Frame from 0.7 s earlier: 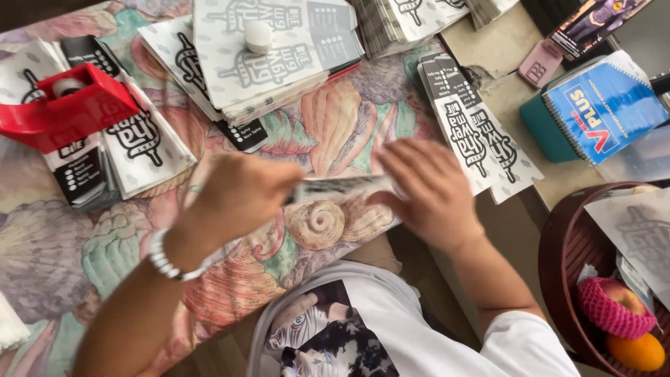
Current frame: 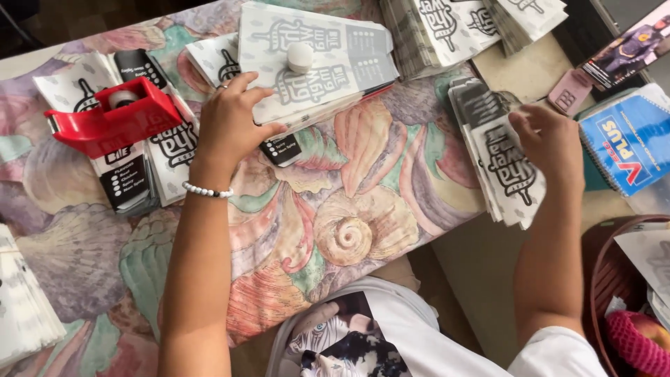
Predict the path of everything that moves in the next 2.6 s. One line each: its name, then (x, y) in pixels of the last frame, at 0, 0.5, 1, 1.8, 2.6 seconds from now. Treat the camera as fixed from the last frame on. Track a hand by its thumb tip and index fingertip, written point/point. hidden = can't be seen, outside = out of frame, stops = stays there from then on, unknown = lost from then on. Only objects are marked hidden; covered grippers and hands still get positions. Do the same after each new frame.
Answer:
folded printed shawarma wrapper: (509, 159) (494, 161) stops
left hand: (283, 130)/(272, 90) (269, 123)/(269, 112) (273, 116)/(250, 89) (280, 103)/(270, 99) (278, 102)/(265, 78)
right hand: (517, 110)/(519, 111) (286, 122)/(275, 101) (289, 113)/(294, 108) (294, 106)/(299, 100) (295, 102)/(300, 101)

